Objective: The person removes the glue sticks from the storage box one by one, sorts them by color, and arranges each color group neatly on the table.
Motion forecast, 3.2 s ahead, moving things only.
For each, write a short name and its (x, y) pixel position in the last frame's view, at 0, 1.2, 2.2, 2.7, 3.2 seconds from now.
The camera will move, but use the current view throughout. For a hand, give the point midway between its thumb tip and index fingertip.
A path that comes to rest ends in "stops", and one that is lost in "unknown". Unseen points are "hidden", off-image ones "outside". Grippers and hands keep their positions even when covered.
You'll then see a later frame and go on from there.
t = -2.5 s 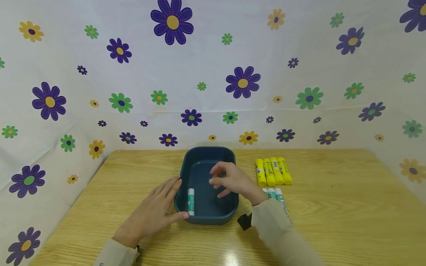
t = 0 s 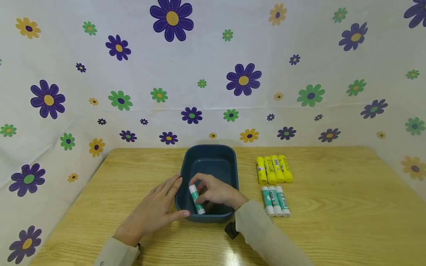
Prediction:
green and white glue stick: (197, 199) (216, 182) (245, 176) (259, 179) hidden
right hand: (195, 192) (214, 174) (242, 167) (256, 170) unknown

